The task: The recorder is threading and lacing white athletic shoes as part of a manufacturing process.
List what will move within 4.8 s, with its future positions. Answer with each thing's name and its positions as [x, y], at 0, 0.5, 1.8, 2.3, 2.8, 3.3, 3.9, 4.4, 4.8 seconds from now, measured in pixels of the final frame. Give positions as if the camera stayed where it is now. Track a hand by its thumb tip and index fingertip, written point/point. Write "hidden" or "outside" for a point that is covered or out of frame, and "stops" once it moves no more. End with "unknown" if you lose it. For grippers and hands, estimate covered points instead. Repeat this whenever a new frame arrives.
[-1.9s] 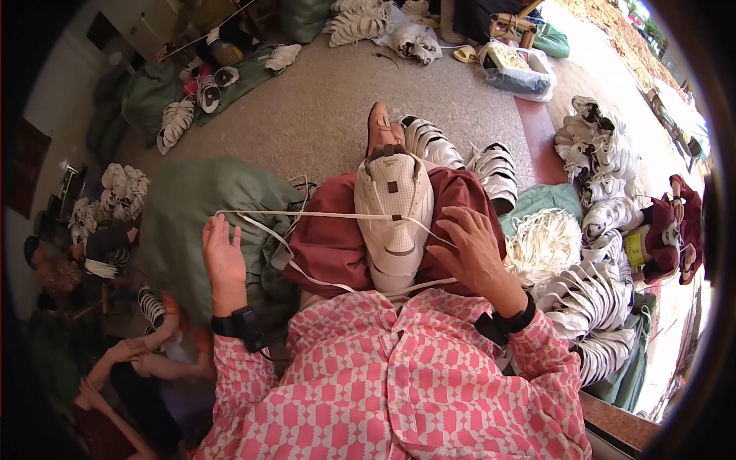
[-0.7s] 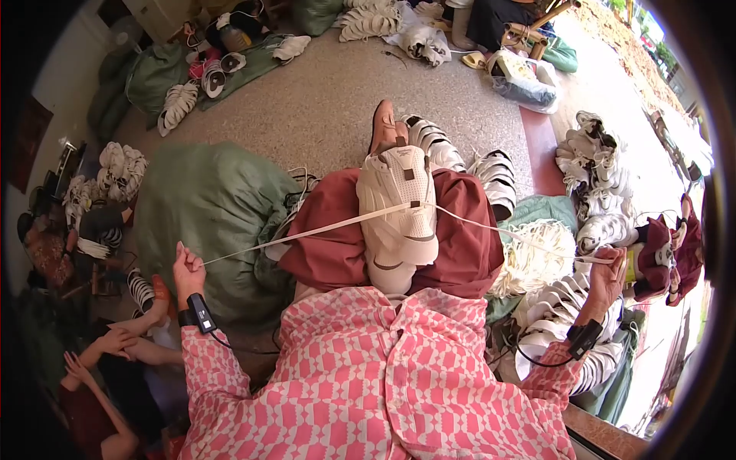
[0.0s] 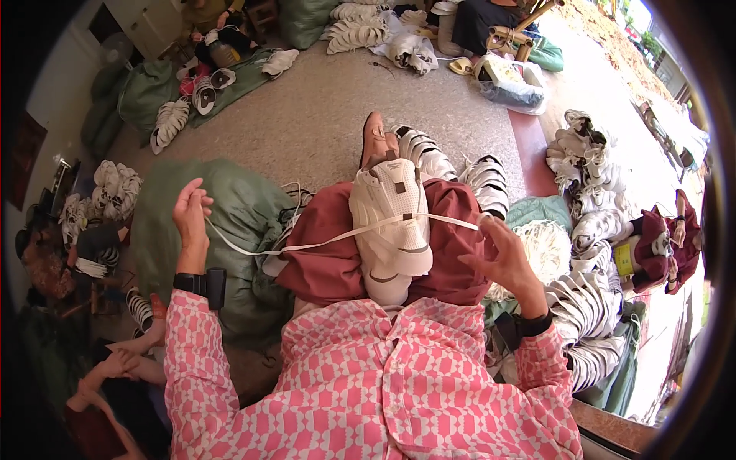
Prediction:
white athletic shoe upper: [392, 228] [391, 230] [397, 248] [391, 232] stops
flat white shoelace: [403, 217] [389, 239] [389, 239] [408, 236] [401, 232] [409, 234] [424, 230] [428, 235] [429, 236]
left hand: [196, 191]/[199, 179] [392, 171]/[375, 156] [388, 199]/[374, 179] [304, 180]/[309, 172] [179, 249]/[179, 242] [186, 228]/[189, 228] [409, 230]/[409, 224] [406, 218]/[406, 220] [409, 218]/[406, 223]
right hand: [469, 258]/[479, 220] [398, 288]/[381, 264] [427, 196]/[423, 177] [486, 184]/[472, 176] [611, 278]/[609, 270] [554, 236]/[563, 210] [421, 237]/[419, 227] [413, 239]/[418, 235] [415, 237]/[428, 230]

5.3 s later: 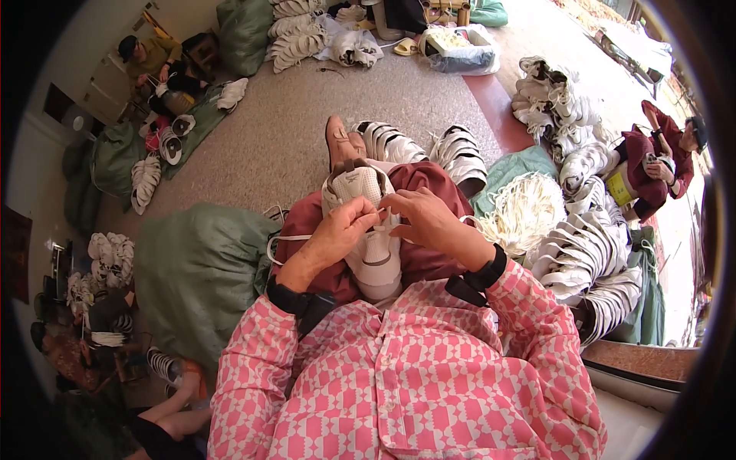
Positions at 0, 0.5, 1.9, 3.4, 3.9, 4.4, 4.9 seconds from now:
flat white shoelace: [381, 224] [382, 224] [365, 230] [366, 234] [369, 220] [355, 217] [358, 216]
left hand: [376, 216]/[376, 219] [378, 218]/[381, 216] [354, 238]/[350, 242] [353, 241]/[345, 225] [365, 230]/[353, 222] [350, 196]/[345, 169] [337, 193]/[344, 189]
right hand: [394, 226]/[388, 203] [392, 233]/[391, 214] [375, 225]/[373, 217] [361, 226]/[358, 227] [377, 135]/[373, 146] [354, 181]/[351, 184] [356, 185]/[351, 179]

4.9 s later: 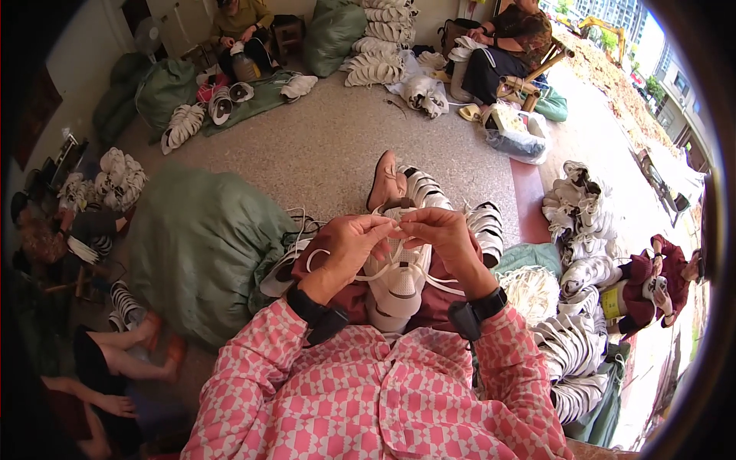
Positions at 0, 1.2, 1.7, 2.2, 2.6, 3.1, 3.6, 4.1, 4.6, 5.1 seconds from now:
flat white shoelace: [400, 252] [421, 253] [428, 251] [439, 249] [421, 260] [410, 260] [417, 262] [415, 259] [401, 259] [395, 259]
left hand: [389, 224]/[394, 224] [406, 279]/[392, 215] [406, 276]/[396, 216] [393, 266]/[390, 259] [394, 269]/[391, 265] [388, 266]/[390, 260] [395, 273]/[396, 268] [393, 256]/[393, 251] [389, 256]/[387, 248] [392, 265]/[384, 258]
right hand: [410, 225]/[406, 218] [518, 116]/[509, 120] unknown

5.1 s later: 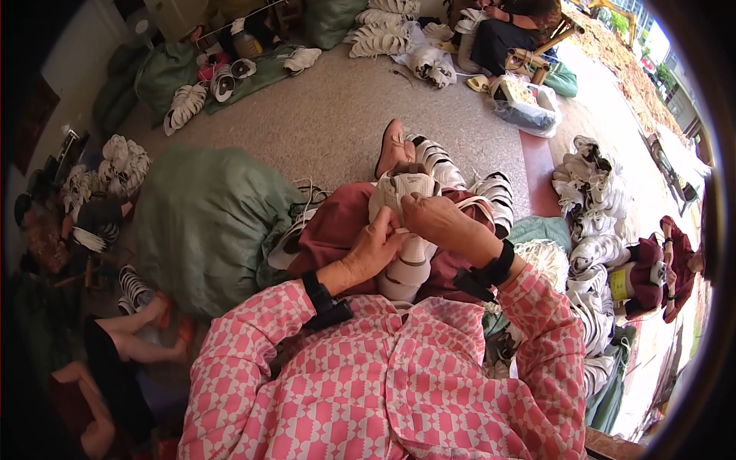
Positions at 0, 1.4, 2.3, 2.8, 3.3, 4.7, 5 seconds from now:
flat white shoelace: [406, 228] [440, 227] [446, 224] [438, 183] [436, 182] [398, 234] [405, 238]
left hand: [402, 233]/[394, 226] outside/[446, 456] [424, 246]/[402, 183] [430, 232]/[416, 176] [403, 246]/[399, 202] [230, 192]/[252, 207] [364, 220]/[364, 211]
right hand: [412, 216]/[411, 209] [463, 231]/[456, 227] [566, 127]/[544, 115] unknown

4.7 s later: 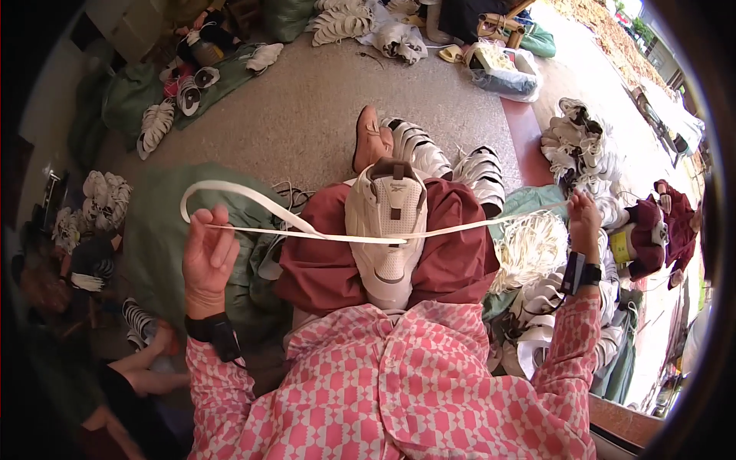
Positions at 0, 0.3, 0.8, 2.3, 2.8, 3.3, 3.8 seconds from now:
flat white shoelace: [388, 239] [397, 242] [414, 243] [420, 244] [417, 242] [381, 217] [405, 223]
left hand: [199, 229]/[223, 243] [349, 229]/[349, 219] [412, 231]/[415, 221] [418, 236]/[416, 232] [416, 234]/[417, 230] [181, 104]/[182, 105] [389, 221]/[390, 202]
right hand: [598, 201]/[597, 196] [447, 226]/[445, 225] [427, 241]/[424, 245] [432, 244]/[437, 211] [430, 242]/[434, 210] [423, 219]/[429, 207] [445, 234]/[440, 222]

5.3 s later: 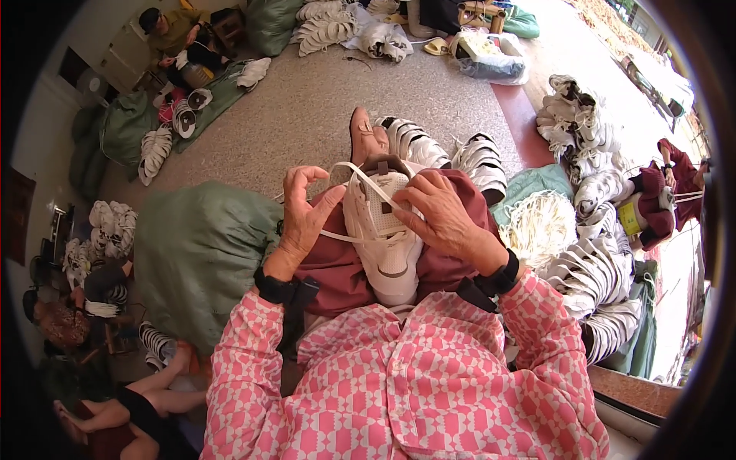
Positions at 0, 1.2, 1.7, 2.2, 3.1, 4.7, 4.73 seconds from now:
flat white shoelace: [374, 207] [389, 229] [395, 227] [396, 228] [386, 230] [402, 213] [406, 212]
left hand: [341, 187]/[328, 182] [147, 282]/[154, 261] [340, 224]/[341, 211] [361, 236]/[363, 243] [366, 235]/[356, 232] [378, 253]/[369, 238] [379, 254]/[371, 238]
right hand: [404, 224]/[398, 201] [575, 225]/[581, 215] outside [603, 456]/outside [386, 270]/[379, 250] [534, 94]/[530, 95] [557, 95]/[554, 95]

